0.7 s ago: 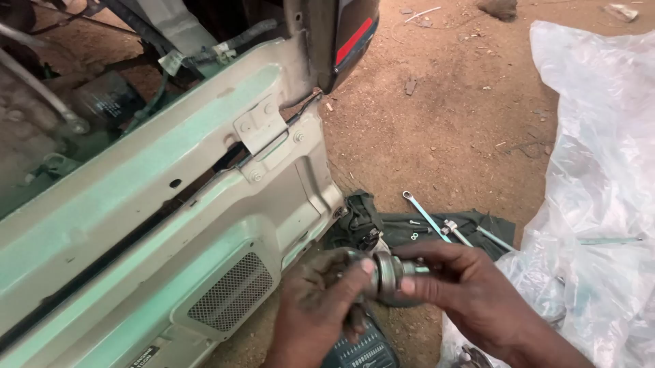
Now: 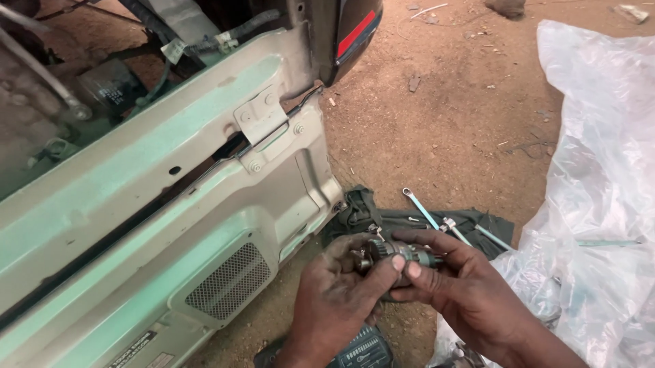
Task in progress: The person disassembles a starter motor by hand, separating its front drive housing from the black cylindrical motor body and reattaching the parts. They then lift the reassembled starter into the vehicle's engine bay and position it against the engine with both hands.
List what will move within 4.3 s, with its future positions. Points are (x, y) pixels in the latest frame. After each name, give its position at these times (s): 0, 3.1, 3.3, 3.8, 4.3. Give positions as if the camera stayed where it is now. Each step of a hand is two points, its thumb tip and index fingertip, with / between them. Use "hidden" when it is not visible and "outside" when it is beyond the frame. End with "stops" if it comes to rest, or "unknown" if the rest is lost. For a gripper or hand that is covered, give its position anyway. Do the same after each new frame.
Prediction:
steel starter drive gear with shaft: (399, 256) (402, 251) (380, 240) (373, 229) (374, 237)
black cylindrical starter motor body: hidden (326, 277) (318, 253) (312, 250) (318, 257)
left hand: (392, 260)/(381, 246) (363, 305)/(345, 266) (349, 295)/(338, 257) (335, 288)/(318, 236) (339, 293)/(333, 257)
right hand: (412, 265)/(392, 237) (437, 230)/(408, 231) (417, 221)/(390, 226) (406, 212)/(379, 219) (407, 216)/(383, 222)

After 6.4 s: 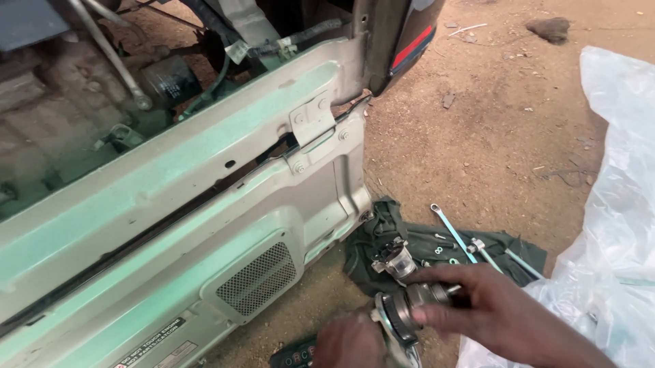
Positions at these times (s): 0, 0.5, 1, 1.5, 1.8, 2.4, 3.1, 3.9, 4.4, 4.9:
steel starter drive gear with shaft: (409, 310) (391, 288) (371, 264) (357, 262) (381, 265) (411, 250) (417, 252) (411, 250) (409, 251) (420, 261)
black cylindrical starter motor body: hidden hidden (369, 307) (359, 305) (379, 308) (389, 318) (391, 320) hidden hidden hidden
silver starter drive housing: (394, 260) (394, 260) (406, 259) (449, 235) (524, 211) (401, 267) (400, 269) (397, 268) (395, 269) (402, 277)
right hand: (416, 308)/(409, 298) (471, 262)/(453, 239) (390, 283)/(415, 240) (450, 253)/(453, 208) (530, 236)/(541, 174) (405, 295)/(429, 224) (414, 294)/(427, 226) (410, 294)/(421, 229) (408, 296)/(419, 224) (499, 230)/(498, 205)

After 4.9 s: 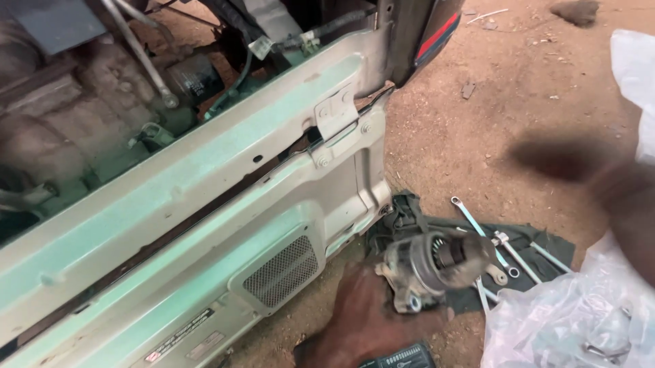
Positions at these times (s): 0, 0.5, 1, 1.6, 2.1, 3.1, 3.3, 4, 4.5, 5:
steel starter drive gear with shaft: (446, 251) (431, 251) hidden hidden hidden (313, 203) (314, 199) (277, 198) hidden hidden
black cylindrical starter motor body: hidden (429, 307) (427, 311) (425, 257) (414, 261) (396, 286) (397, 286) (385, 308) (391, 312) (410, 308)
silver starter drive housing: (430, 266) (426, 269) (421, 260) (347, 199) (322, 216) (334, 228) (334, 224) (302, 230) (310, 229) (336, 229)
left hand: (447, 322)/(428, 271) (450, 325)/(448, 265) (407, 329)/(412, 291) (370, 244)/(347, 191) (377, 269)/(362, 211) (356, 236)/(353, 214) (352, 237)/(348, 211) (267, 251)/(341, 218) (279, 246)/(346, 220) (316, 237)/(369, 222)
right hand: (525, 223)/(525, 197) (469, 258)/(453, 242) (408, 354)/(407, 295) (407, 288)/(440, 239) (405, 296)/(433, 223) (394, 323)/(406, 237) (391, 319)/(407, 237) (508, 297)/(512, 293) (554, 356)/(557, 346) (543, 279)/(546, 275)

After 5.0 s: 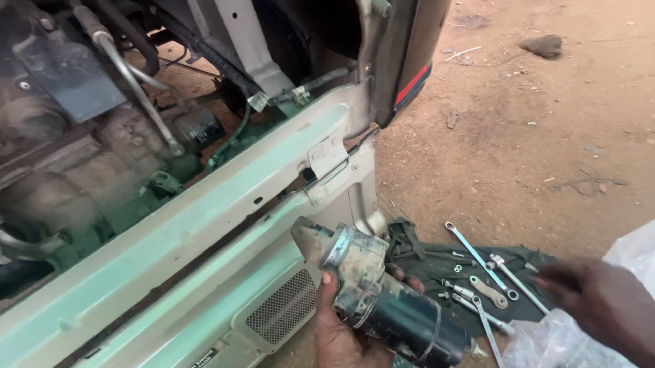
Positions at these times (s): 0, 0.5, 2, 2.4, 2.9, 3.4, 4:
black cylindrical starter motor body: (417, 326) (393, 334) (374, 313) (401, 309) hidden hidden hidden
silver starter drive housing: (343, 258) (343, 265) (361, 257) (370, 258) (376, 260) stops
small steel bolt: hidden (389, 300) (411, 289) (422, 296) hidden hidden hidden
left hand: (326, 267)/(372, 249) (333, 279)/(361, 261) (391, 318)/(373, 237) (405, 322)/(379, 238) (407, 320)/(388, 245) (406, 323)/(389, 240) (408, 323)/(390, 236)
right hand: (541, 290)/(544, 287) (400, 315)/(396, 299) (415, 268)/(405, 282) (429, 265)/(412, 297) (435, 274)/(415, 296) (443, 270)/(431, 310) (437, 272)/(412, 287)

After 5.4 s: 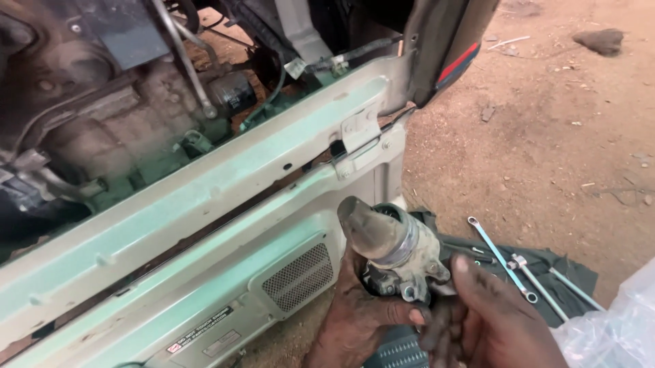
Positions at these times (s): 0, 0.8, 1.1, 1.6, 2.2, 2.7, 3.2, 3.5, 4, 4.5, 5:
steel starter drive gear with shaft: hidden hidden hidden hidden hidden (344, 230) (356, 236) (367, 245) (369, 243) (394, 254) (401, 255)
black cylindrical starter motor body: hidden hidden (436, 310) (428, 334) (416, 328) (409, 342) (413, 341) (413, 341) (413, 344) (422, 351) (426, 352)
silver starter drive housing: (394, 245) (388, 246) (368, 235) (354, 243) (353, 241) (365, 262) (372, 268) (379, 274) (379, 272) (400, 282) (405, 284)
left hand: (425, 310)/(403, 214) (423, 310)/(410, 220) (383, 286)/(382, 222) (306, 241)/(397, 238) (302, 242)/(395, 239) (332, 269)/(390, 253) (343, 275)/(386, 254) (355, 286)/(383, 244) (361, 285)/(391, 245) (384, 299)/(409, 253) (387, 299)/(406, 248)
right hand: (457, 248)/(425, 278) (472, 269)/(454, 310) (565, 290)/(574, 295) outside (571, 335)/(586, 342) (438, 286)/(437, 272) (428, 283)/(426, 267) (436, 279)/(421, 279) (441, 271)/(413, 268) (448, 267)/(420, 271) (442, 259)/(404, 270)

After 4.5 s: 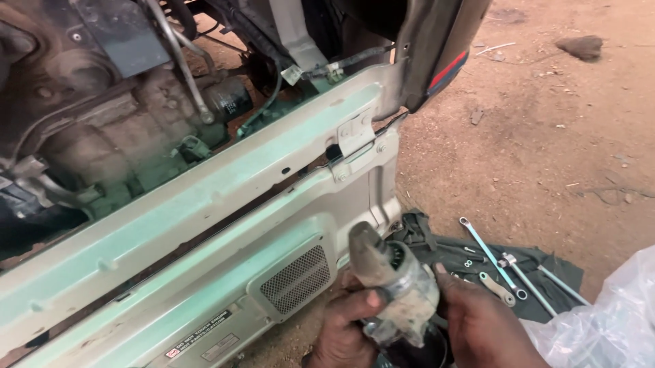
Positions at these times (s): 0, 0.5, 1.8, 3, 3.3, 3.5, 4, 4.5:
steel starter drive gear with shaft: (390, 255) (396, 256) (401, 255) (405, 259) (401, 253) (350, 221) (384, 197) (330, 221)
black cylindrical starter motor body: (420, 348) (423, 349) (418, 349) (418, 353) (418, 346) (406, 331) (416, 298) (398, 325)
silver starter drive housing: (396, 282) (401, 283) (401, 280) (405, 284) (401, 275) (367, 255) (396, 231) (350, 253)
small steel bolt: hidden hidden hidden hidden hidden (347, 311) (375, 282) hidden
small steel bolt: hidden hidden hidden hidden hidden (416, 261) (447, 262) (377, 285)
left hand: (382, 299)/(404, 254) (385, 298)/(400, 249) (385, 298)/(402, 255) (392, 306)/(402, 259) (383, 299)/(399, 255) (335, 268)/(388, 237) (455, 324)/(403, 248) (413, 290)/(385, 266)
right hand: (441, 267)/(414, 271) (436, 259)/(399, 271) (440, 257)/(405, 268) (437, 289)/(424, 278) (447, 272)/(424, 273) (421, 317)/(420, 276) (402, 335)/(420, 264) outside

